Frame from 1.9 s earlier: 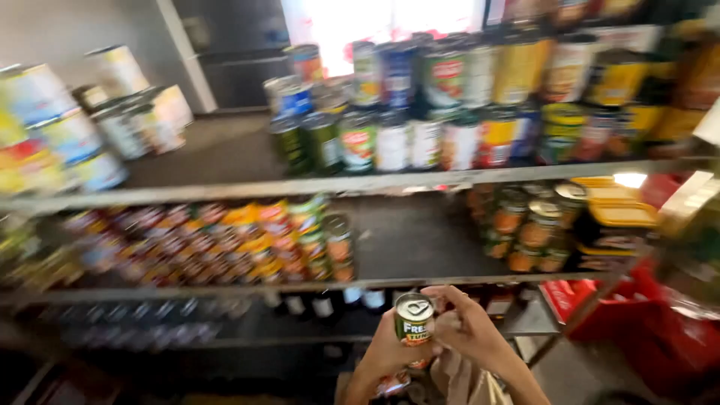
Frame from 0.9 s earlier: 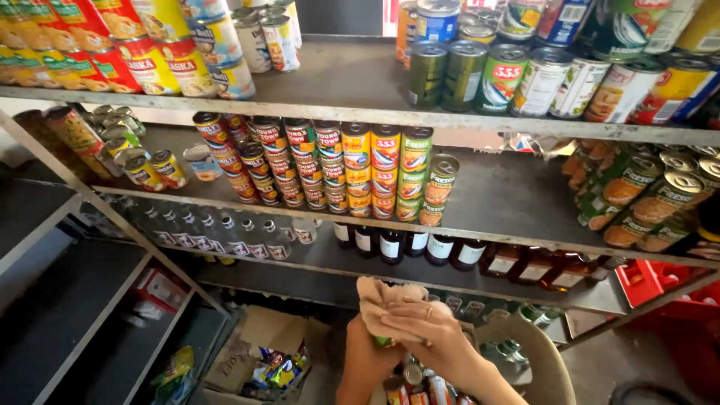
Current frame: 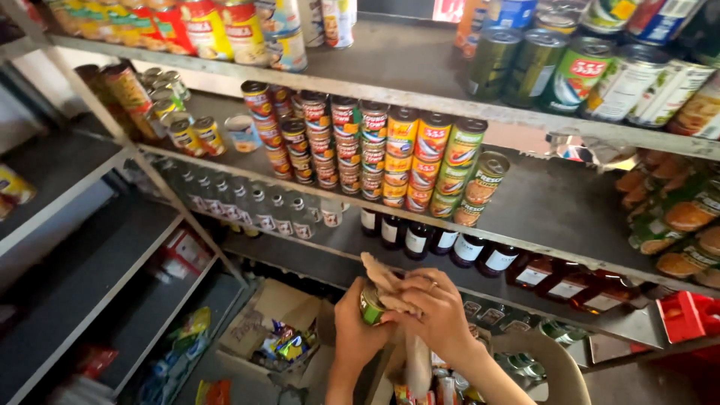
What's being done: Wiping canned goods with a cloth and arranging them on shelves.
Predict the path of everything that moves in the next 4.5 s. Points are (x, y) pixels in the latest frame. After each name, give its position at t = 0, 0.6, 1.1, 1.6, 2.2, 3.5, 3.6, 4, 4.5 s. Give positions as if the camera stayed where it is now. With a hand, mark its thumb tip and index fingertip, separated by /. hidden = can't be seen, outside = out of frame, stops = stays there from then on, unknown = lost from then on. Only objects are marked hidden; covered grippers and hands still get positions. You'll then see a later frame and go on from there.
green Fresca tuna can: (374, 305) (373, 319) (362, 329) (384, 325) (461, 298) (447, 310) (450, 314) (469, 311) (461, 321)
beige wiping cloth: (403, 313) (381, 299) (371, 316) (411, 345) (498, 305) (486, 357) (515, 346) (491, 331) (493, 337)
left hand: (399, 312)/(379, 289) (405, 328)/(385, 290) (390, 338)/(372, 305) (406, 335)/(389, 309) (455, 280)/(490, 289) (432, 284)/(460, 301) (437, 287)/(455, 299) (477, 300)/(481, 297) (469, 303)/(471, 294)
right hand: (389, 319)/(394, 296) (387, 326)/(376, 308) (375, 332)/(373, 319) (407, 319)/(393, 305) (487, 332)/(494, 313) (519, 352)/(513, 336) (554, 346)/(555, 328) (500, 323)/(505, 287) (501, 310)/(513, 280)

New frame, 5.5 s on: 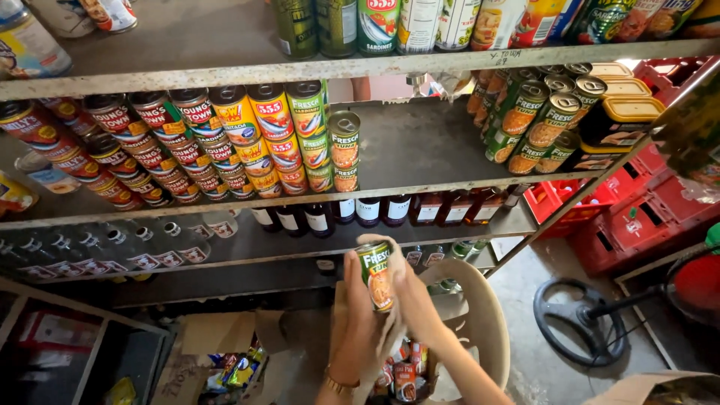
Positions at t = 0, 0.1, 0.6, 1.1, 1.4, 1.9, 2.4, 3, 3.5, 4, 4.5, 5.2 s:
green Fresca tuna can: (378, 276) (372, 280) (381, 280) (385, 291) (384, 287) (387, 285) (397, 291) (387, 286) (384, 303) (387, 287) (391, 269) (376, 268)
beige wiping cloth: (391, 309) (384, 307) (397, 338) (419, 308) (423, 313) (436, 308) (426, 303) (420, 294) (380, 255) (378, 261) (399, 337) (430, 334)
left hand: (399, 304)/(354, 257) (351, 261)/(373, 260) (384, 267)/(376, 260) (416, 302)/(393, 264) (413, 299)/(390, 263) (413, 298)/(390, 261) (421, 308)/(402, 271) (412, 295)/(391, 266) (361, 265)/(371, 257) (358, 253)/(384, 244) (393, 290)/(358, 244) (353, 250)/(357, 242)
right hand: (402, 265)/(383, 260) (389, 277)/(384, 243) (406, 259)/(391, 249) (399, 283)/(393, 272) (406, 291)/(401, 279) (412, 280)/(417, 275) (410, 274)/(411, 270) (413, 269)/(406, 265) (387, 279)/(379, 249) (394, 282)/(381, 252) (415, 270)/(399, 259) (392, 300)/(391, 275)

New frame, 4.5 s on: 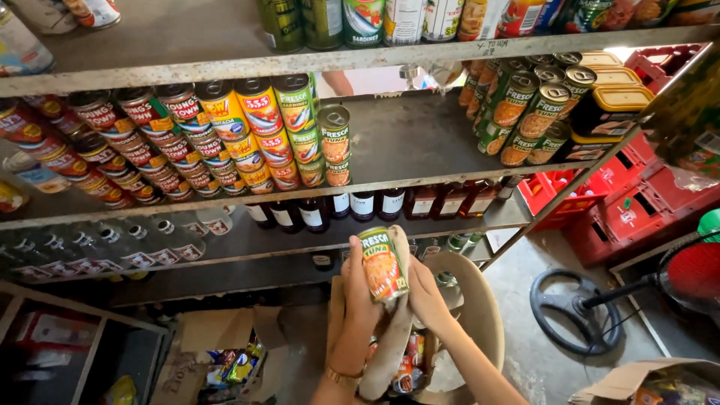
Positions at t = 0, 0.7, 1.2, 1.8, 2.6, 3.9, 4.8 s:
green Fresca tuna can: (382, 264) (368, 262) (377, 228) (350, 106) (352, 95) (364, 89) (365, 86)
beige wiping cloth: (391, 332) (421, 328) (408, 275) (382, 205) (382, 193) (385, 191) (386, 180)
left hand: (385, 285)/(349, 239) (345, 245)/(350, 238) (385, 247)/(366, 224) (354, 132)/(333, 114) (354, 124)/(330, 99) (347, 128)/(329, 106) (345, 127)/(337, 116)
right hand: (407, 265)/(392, 254) (383, 295)/(383, 269) (387, 263)/(389, 230) (357, 137)/(368, 103) (356, 129)/(366, 96) (363, 116)/(367, 95) (355, 110)/(363, 91)

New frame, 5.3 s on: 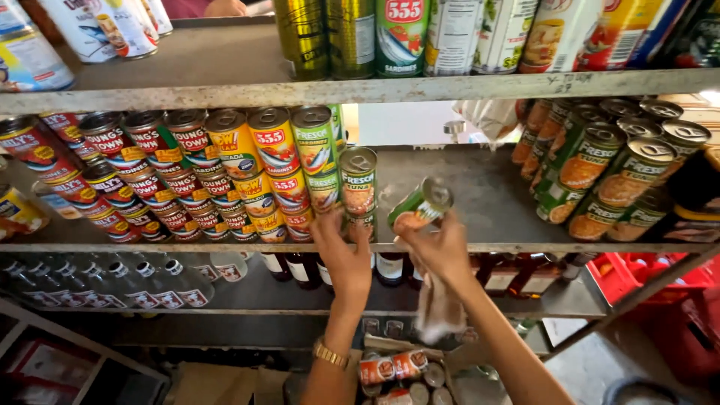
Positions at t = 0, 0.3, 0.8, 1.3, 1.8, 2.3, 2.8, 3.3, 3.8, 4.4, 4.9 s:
green Fresca tuna can: (420, 207) (399, 223) (391, 224) stops
beige wiping cloth: (436, 301) (438, 316) (451, 328) (404, 315) (425, 330) (463, 324) (634, 339) (617, 290) (625, 294) (584, 374) outside
green Fresca tuna can: (636, 172) (636, 172) (636, 172) (636, 172) (636, 172) (636, 172) (636, 172) (636, 172) (643, 175) (522, 277) (443, 368)
left hand: (362, 223)/(339, 207) (360, 245)/(349, 240) (366, 245)/(344, 233) (360, 245)/(339, 232) (361, 246)/(341, 231) (422, 250)/(414, 246) (594, 224)/(592, 214) (611, 177)/(582, 144) (641, 190)/(623, 176) (561, 292)/(536, 260) (485, 385)/(451, 338)
right hand: (400, 227)/(419, 206) (387, 237)/(417, 213) (410, 257)/(416, 227) (379, 245)/(401, 222) (382, 249)/(399, 226) (445, 240)/(454, 223) (634, 229)/(641, 220) (630, 203)/(649, 199) (633, 193)/(662, 179) (577, 295)/(600, 297) (488, 383)/(470, 368)

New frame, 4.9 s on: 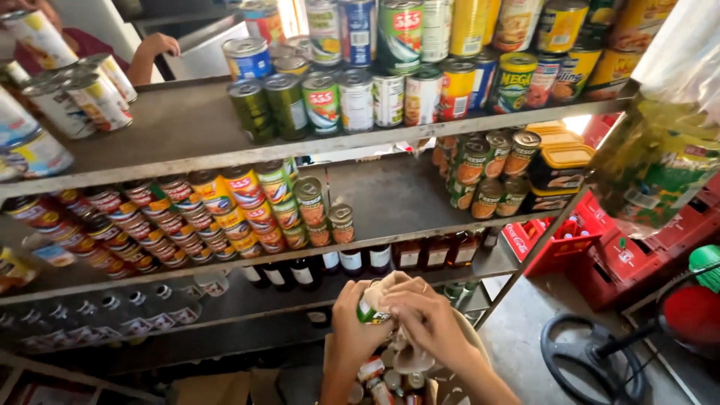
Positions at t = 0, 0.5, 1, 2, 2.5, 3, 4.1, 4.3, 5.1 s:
beige wiping cloth: (405, 321) (393, 356) (378, 362) (350, 316) (372, 328) (344, 290) (352, 269) (364, 288) (391, 344)
green Fresca tuna can: (375, 306) (350, 319) (346, 326) (332, 299) (338, 301) hidden hidden (376, 326) (377, 319)
left hand: (398, 310)/(376, 286) (366, 334)/(348, 300) (365, 338)/(349, 308) (314, 288)/(347, 282) (317, 289)/(350, 282) (358, 298)/(355, 283) (352, 290)/(361, 280) (356, 292)/(371, 285) (359, 296)/(374, 301)
right hand: (395, 305)/(385, 299) (366, 315)/(355, 307) (361, 314)/(352, 306) (365, 345)/(344, 332) (382, 337)/(364, 326) (362, 318)/(352, 287) (356, 302)/(346, 273) (367, 277)/(362, 274) (381, 277)/(385, 288)

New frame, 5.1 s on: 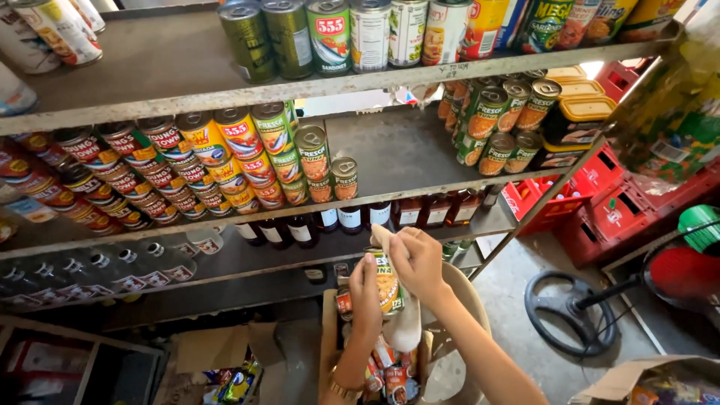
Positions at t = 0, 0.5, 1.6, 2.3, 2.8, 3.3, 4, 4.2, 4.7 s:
beige wiping cloth: (403, 306) (373, 247) (396, 255) (396, 268) (424, 280) (407, 229) (404, 233) (408, 232) hidden
green Fresca tuna can: (385, 281) (372, 273) (374, 257) (376, 246) (390, 194) (388, 164) (369, 168) stops
left hand: (367, 258)/(382, 264) (353, 248)/(370, 247) (361, 238)/(383, 243) (358, 229)/(370, 228) (397, 199)/(386, 177) (382, 179)/(374, 163) (352, 202)/(345, 191) (326, 205)/(319, 192) (322, 199)/(316, 192)
right hand: (393, 239)/(397, 250) (383, 246)/(376, 216) (394, 245)/(395, 214) (392, 227)/(387, 202) (389, 224)/(401, 202) (387, 183)/(399, 163) (376, 187)/(385, 165) (361, 200)/(362, 191) (323, 224)/(325, 188)

